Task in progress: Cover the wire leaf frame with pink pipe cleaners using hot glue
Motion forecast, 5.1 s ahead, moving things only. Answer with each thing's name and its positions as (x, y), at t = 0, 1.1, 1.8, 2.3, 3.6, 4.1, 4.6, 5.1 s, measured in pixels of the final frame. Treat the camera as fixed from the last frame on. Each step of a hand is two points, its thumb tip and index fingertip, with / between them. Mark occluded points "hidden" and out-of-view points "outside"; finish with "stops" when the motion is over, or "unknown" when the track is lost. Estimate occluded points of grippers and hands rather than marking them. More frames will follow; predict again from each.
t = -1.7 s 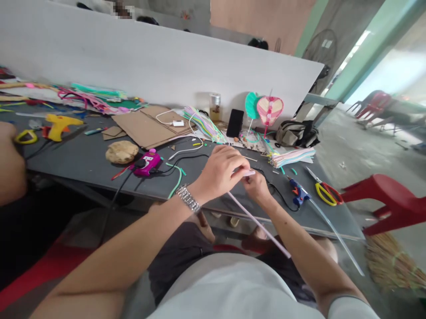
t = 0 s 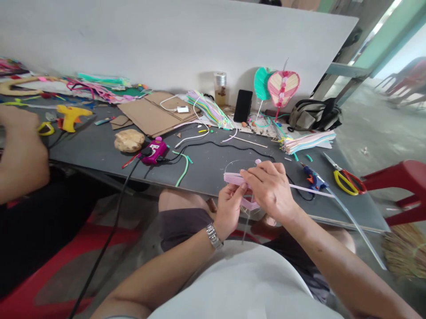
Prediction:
wire leaf frame with pink pipe cleaners: (245, 186) (256, 190) (259, 190) (258, 191) (255, 195) (256, 190) (254, 190) (252, 189)
left hand: (248, 183)/(249, 186) (261, 181)/(257, 183) (265, 183)/(260, 185) (265, 184)/(260, 186) (262, 186)/(253, 183) (260, 185)/(251, 180) (260, 185)/(249, 180) (256, 184)/(245, 178)
right hand: (247, 181)/(240, 175) (272, 186)/(261, 190) (275, 186)/(265, 191) (272, 186)/(264, 193) (267, 188)/(264, 198) (266, 185)/(263, 194) (271, 183)/(264, 192) (273, 184)/(263, 188)

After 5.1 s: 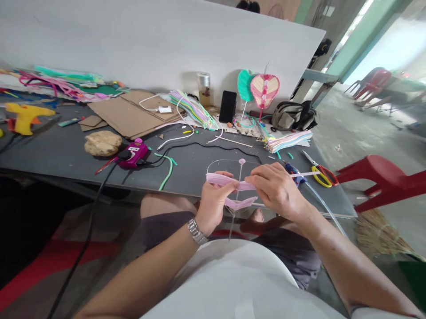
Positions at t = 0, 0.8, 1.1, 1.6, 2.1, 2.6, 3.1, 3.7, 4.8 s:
wire leaf frame with pink pipe cleaners: (237, 187) (235, 181) (244, 184) (249, 188) (252, 186) (251, 187) (250, 188) (251, 187) (255, 186)
left hand: (241, 182)/(231, 177) (237, 179)/(227, 175) (245, 181)/(235, 175) (250, 184)/(241, 178) (230, 175)/(235, 176) (226, 178)/(227, 183) (225, 176)/(228, 179) (230, 182)/(228, 184) (244, 182)/(241, 187)
right hand: (257, 181)/(248, 186) (269, 197)/(268, 195) (255, 187)/(251, 187) (254, 183)/(254, 187) (258, 182)/(257, 184) (257, 183)/(257, 186) (256, 183)/(256, 186) (257, 183)/(258, 186) (261, 181)/(261, 184)

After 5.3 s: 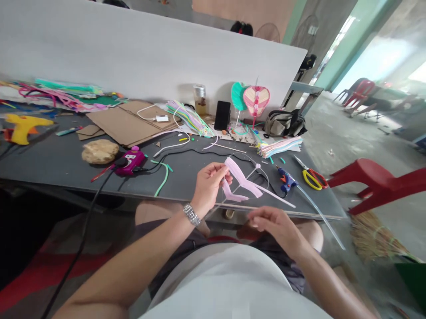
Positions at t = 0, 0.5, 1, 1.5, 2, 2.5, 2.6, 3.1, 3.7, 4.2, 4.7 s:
wire leaf frame with pink pipe cleaners: (242, 182) (252, 184) (252, 187) (251, 184) (251, 186) (250, 188) (248, 189) (241, 182) stops
left hand: (233, 167)/(228, 171) (255, 169)/(248, 171) (258, 170)/(248, 173) (255, 170)/(248, 173) (251, 170)/(248, 174) (251, 171)/(247, 174) (250, 171)/(247, 174) (243, 168)/(241, 172) (243, 170)/(242, 175) stops
right hand: (254, 212)/(252, 213) (254, 165)/(253, 166) (258, 167)/(256, 167) (258, 167)/(257, 167) (257, 168)/(256, 168) (257, 168)/(257, 167) (258, 167)/(257, 167) (252, 166)/(251, 168) (253, 168)/(252, 172) stops

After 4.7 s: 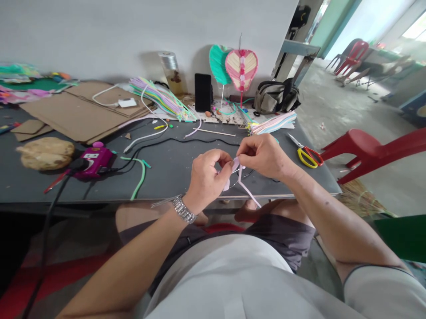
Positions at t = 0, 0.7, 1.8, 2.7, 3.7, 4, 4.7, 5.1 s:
wire leaf frame with pink pipe cleaners: (231, 174) (234, 171) (231, 171) (234, 168) (223, 164) (225, 169) (224, 176) (222, 179)
left hand: (229, 163)/(230, 167) (228, 163)/(230, 166) (229, 161)/(228, 167) (228, 164)/(229, 168) (218, 153)/(215, 157) (215, 153)/(210, 157) (222, 152)/(216, 154) (217, 155)/(211, 160)
right hand: (242, 159)/(240, 163) (239, 161)/(237, 164) (241, 160)/(238, 162) (240, 163)/(238, 165) (237, 160)/(240, 160) (233, 168)/(229, 168) (235, 177)/(228, 177) (232, 181)/(226, 183)

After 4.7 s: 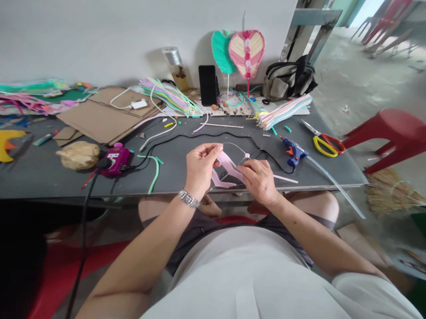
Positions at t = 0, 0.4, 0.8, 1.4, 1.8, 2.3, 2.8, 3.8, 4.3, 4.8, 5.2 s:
wire leaf frame with pink pipe cleaners: (232, 169) (230, 172) (229, 176) (228, 177) (228, 180) (228, 179) (228, 179) (224, 180) (226, 182) (220, 142) (220, 133)
left hand: (226, 145)/(221, 148) (223, 148)/(218, 154) (222, 155)/(217, 156) (221, 155)/(216, 158) (218, 174)/(223, 168) (223, 182)/(230, 179) (223, 181)/(229, 177) (206, 169)/(207, 170) (224, 166)/(223, 169) (203, 128)/(207, 129) (203, 137)/(209, 137)
right hand: (244, 170)/(236, 170) (240, 174)/(234, 176) (237, 179)/(233, 182) (237, 178)/(234, 183) (236, 178)/(234, 182) (234, 179)/(233, 183) (236, 180)/(234, 184) (236, 188)/(233, 185) (239, 188)/(232, 185) (251, 139)/(252, 131) (240, 136)/(241, 141)

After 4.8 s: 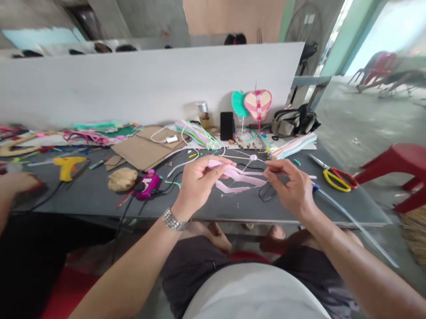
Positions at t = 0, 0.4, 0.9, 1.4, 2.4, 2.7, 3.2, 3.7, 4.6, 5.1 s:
wire leaf frame with pink pipe cleaners: (241, 175) (241, 168) (233, 199) (235, 199) stops
blue hot glue gun: (305, 184) (305, 184) (305, 184) (305, 184) (305, 184) (305, 184) (306, 184) (317, 178) (273, 194) (265, 201)
left hand: (231, 166)/(231, 166) (227, 171)/(232, 171) (218, 211)/(228, 202) (228, 210)/(232, 199) (227, 210)/(231, 203) (229, 211)/(233, 203) (229, 211)/(233, 203) (228, 208)/(231, 202) (229, 197)/(230, 201) (231, 200)/(229, 204)
right hand: (266, 174)/(266, 167) (257, 171)/(257, 175) (234, 220)/(233, 222) (254, 225)/(255, 235) (271, 207)/(271, 209) (314, 188)/(320, 200) (304, 188)/(312, 192) (308, 186)/(309, 190) (265, 207)/(267, 215) (257, 209)/(263, 216)

